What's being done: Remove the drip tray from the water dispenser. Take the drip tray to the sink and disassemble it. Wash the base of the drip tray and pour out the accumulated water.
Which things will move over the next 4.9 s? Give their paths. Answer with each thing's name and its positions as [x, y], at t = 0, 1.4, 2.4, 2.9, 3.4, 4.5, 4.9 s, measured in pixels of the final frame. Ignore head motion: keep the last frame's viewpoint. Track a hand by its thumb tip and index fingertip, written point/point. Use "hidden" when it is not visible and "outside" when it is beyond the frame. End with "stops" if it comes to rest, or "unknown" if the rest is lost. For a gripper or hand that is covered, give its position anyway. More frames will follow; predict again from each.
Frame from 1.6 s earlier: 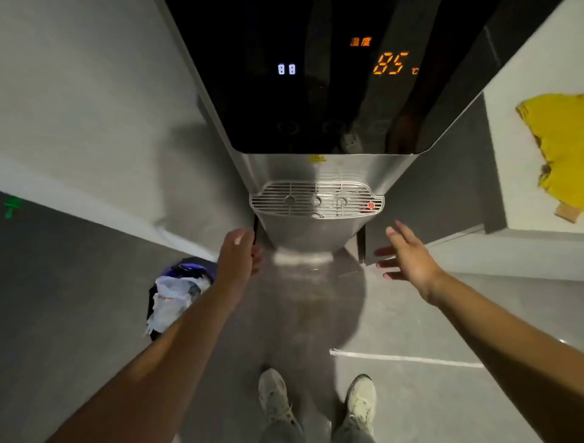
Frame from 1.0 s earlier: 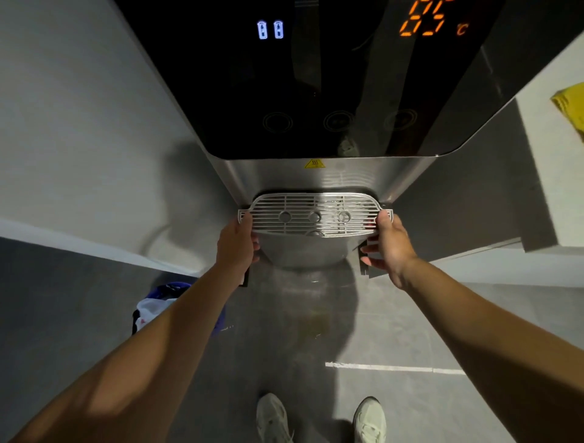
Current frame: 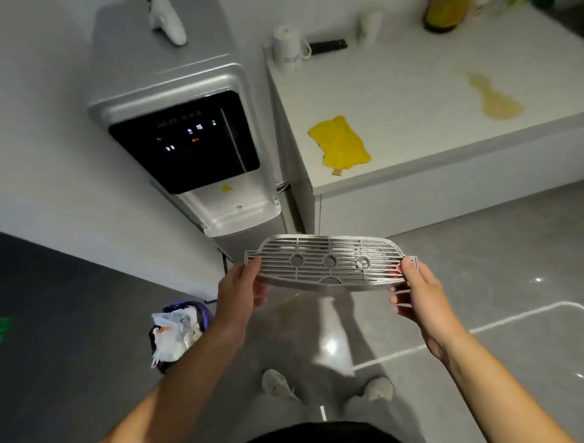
gray drip tray base: [330, 271] outside outside outside outside outside outside
slotted drip tray grid: [330, 260] outside outside outside outside outside outside
left hand: [253, 259]/[262, 267] outside outside outside outside outside outside
right hand: [403, 259]/[390, 270] outside outside outside outside outside outside

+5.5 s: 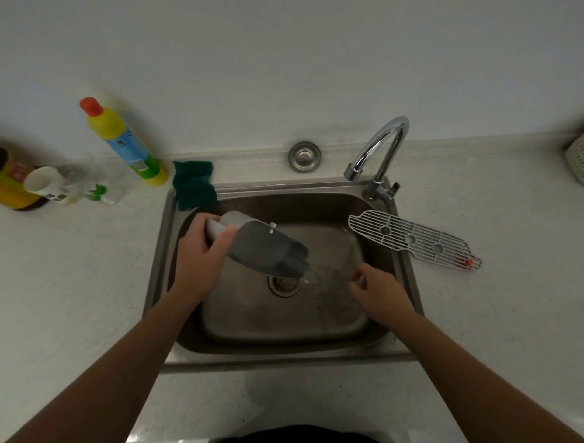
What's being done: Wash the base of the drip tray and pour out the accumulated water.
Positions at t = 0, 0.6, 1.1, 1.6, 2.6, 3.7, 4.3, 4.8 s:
gray drip tray base: [262, 247] [262, 236] [301, 215] [322, 205] [303, 212] [300, 219] [302, 211] [294, 203]
left hand: [231, 227]/[226, 226] [195, 224]/[203, 224] [225, 215]/[243, 219] [246, 201]/[268, 206] [233, 208]/[241, 213] [237, 229]/[237, 217] [242, 210]/[236, 196] [239, 216]/[246, 214]
right hand: [350, 283]/[352, 283] [371, 234]/[376, 225] [390, 187]/[396, 193] [402, 188]/[384, 204] [374, 196]/[359, 215] [363, 213]/[357, 203] [375, 190]/[361, 203] [339, 187]/[355, 186]

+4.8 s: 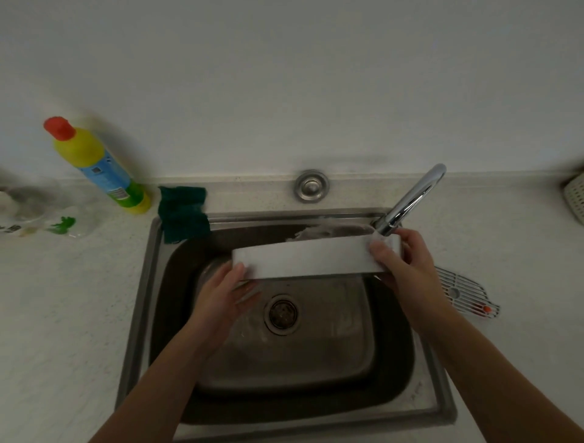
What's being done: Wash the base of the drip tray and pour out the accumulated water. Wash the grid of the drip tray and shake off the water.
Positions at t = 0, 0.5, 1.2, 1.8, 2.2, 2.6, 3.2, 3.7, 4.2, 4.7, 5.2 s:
gray drip tray base: [315, 256] [287, 267] [278, 254] [269, 285] [268, 318] [109, 340] [80, 304] [63, 317] stops
slotted drip tray grid: [456, 291] [456, 291] [456, 291] [490, 318] [498, 361] outside outside outside [296, 404] [359, 271] [353, 251]
left hand: [244, 263]/[251, 258] [236, 257]/[220, 232] [294, 284]/[286, 229] [285, 317]/[272, 258] [261, 345]/[234, 306] [70, 402]/outside [28, 376]/outside [64, 377]/[51, 349] [251, 317]/[259, 311] [273, 280]/[283, 279] [276, 262]/[284, 268]
right hand: [372, 243]/[381, 234] [386, 267]/[382, 245] [388, 244]/[387, 234] [402, 298]/[411, 258] [378, 314]/[393, 259] [295, 324]/[325, 287] [223, 298]/[249, 293] [230, 306]/[237, 314] [347, 300]/[351, 301] [405, 226]/[405, 224] [381, 241]/[371, 254]

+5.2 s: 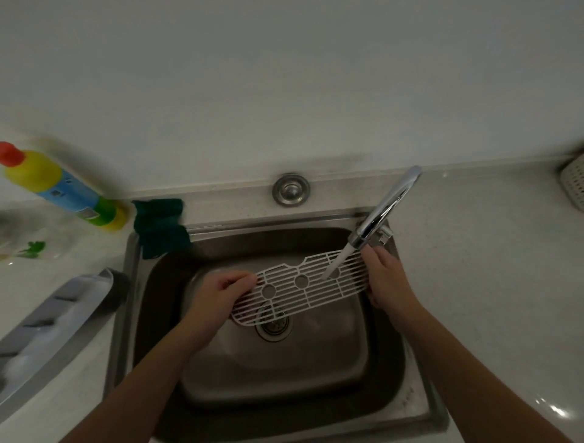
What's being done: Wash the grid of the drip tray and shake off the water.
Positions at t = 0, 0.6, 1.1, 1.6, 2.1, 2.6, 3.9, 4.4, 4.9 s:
slotted drip tray grid: [302, 287] [259, 301] [281, 282] [245, 282] [268, 288] [299, 273] [319, 288] [373, 279] [235, 301]
left hand: [253, 276]/[262, 282] [181, 306]/[195, 310] [211, 314]/[214, 288] [228, 283]/[234, 284] [274, 311]/[276, 282] [233, 271]/[241, 262] [243, 282]/[260, 279] [294, 281]/[304, 281] [161, 323]/[173, 319]
right hand: [364, 246]/[354, 260] [331, 254]/[328, 281] [364, 272]/[356, 262] [340, 282]/[337, 280] [295, 290]/[301, 286] [375, 268]/[366, 271] [404, 294]/[393, 287] [469, 286]/[455, 269] [371, 236]/[365, 244]

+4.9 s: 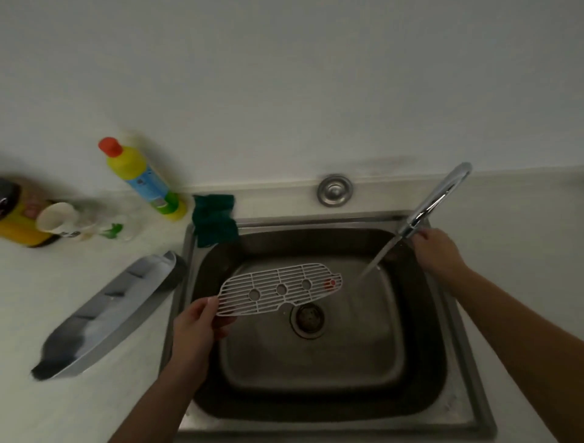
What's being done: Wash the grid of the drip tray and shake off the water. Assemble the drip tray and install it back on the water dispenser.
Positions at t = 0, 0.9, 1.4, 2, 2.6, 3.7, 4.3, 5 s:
gray drip tray base: [108, 315] [108, 315] [108, 315] [108, 315] [108, 315] [105, 329] outside outside
slotted drip tray grid: [279, 289] [275, 341] [255, 348] [101, 317] [110, 308] [103, 321] [5, 440] outside
faucet handle: [421, 233] [443, 235] [443, 235] hidden hidden hidden hidden hidden
left hand: [214, 301]/[224, 300] [204, 348]/[213, 354] [164, 382]/[183, 380] [49, 387]/[25, 369] [60, 374]/[38, 355] [23, 366]/[33, 362] outside outside
right hand: [413, 237]/[406, 245] [374, 335]/[372, 332] [314, 363]/[327, 303] [158, 298]/[163, 256] [159, 288]/[158, 253] [171, 285]/[173, 285] [107, 386]/[121, 372] outside

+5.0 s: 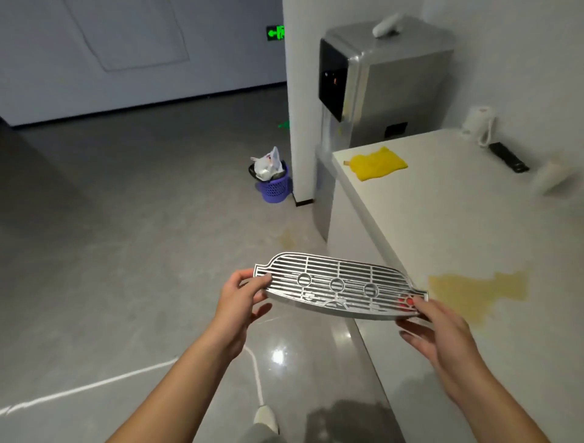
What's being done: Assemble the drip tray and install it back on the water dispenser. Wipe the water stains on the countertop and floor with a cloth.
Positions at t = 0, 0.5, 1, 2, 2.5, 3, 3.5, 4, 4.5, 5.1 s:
gray drip tray base: [338, 295] [244, 195] [255, 134] [318, 154] [325, 155] stops
slotted drip tray grid: [338, 284] [247, 194] [258, 136] [320, 155] [328, 156] stops
yellow cloth: [376, 164] [376, 164] [376, 164] [376, 164] [376, 164] [376, 164] [376, 164] [376, 164] [368, 173] [441, 244]
left hand: [270, 276]/[265, 275] [198, 184]/[196, 186] [225, 119]/[225, 121] [307, 139]/[306, 138] [317, 137]/[315, 140] [318, 137]/[314, 144] [318, 137]/[314, 142] [301, 108]/[300, 111] [323, 115]/[326, 118] [414, 198]/[424, 201]
right hand: [416, 299]/[408, 300] [292, 195]/[289, 197] [291, 140]/[288, 142] [329, 165]/[329, 167] [337, 168]/[334, 167] [338, 170]/[335, 168] [338, 165]/[333, 168] [324, 126]/[323, 124] [356, 157]/[361, 166] [469, 226]/[451, 222]

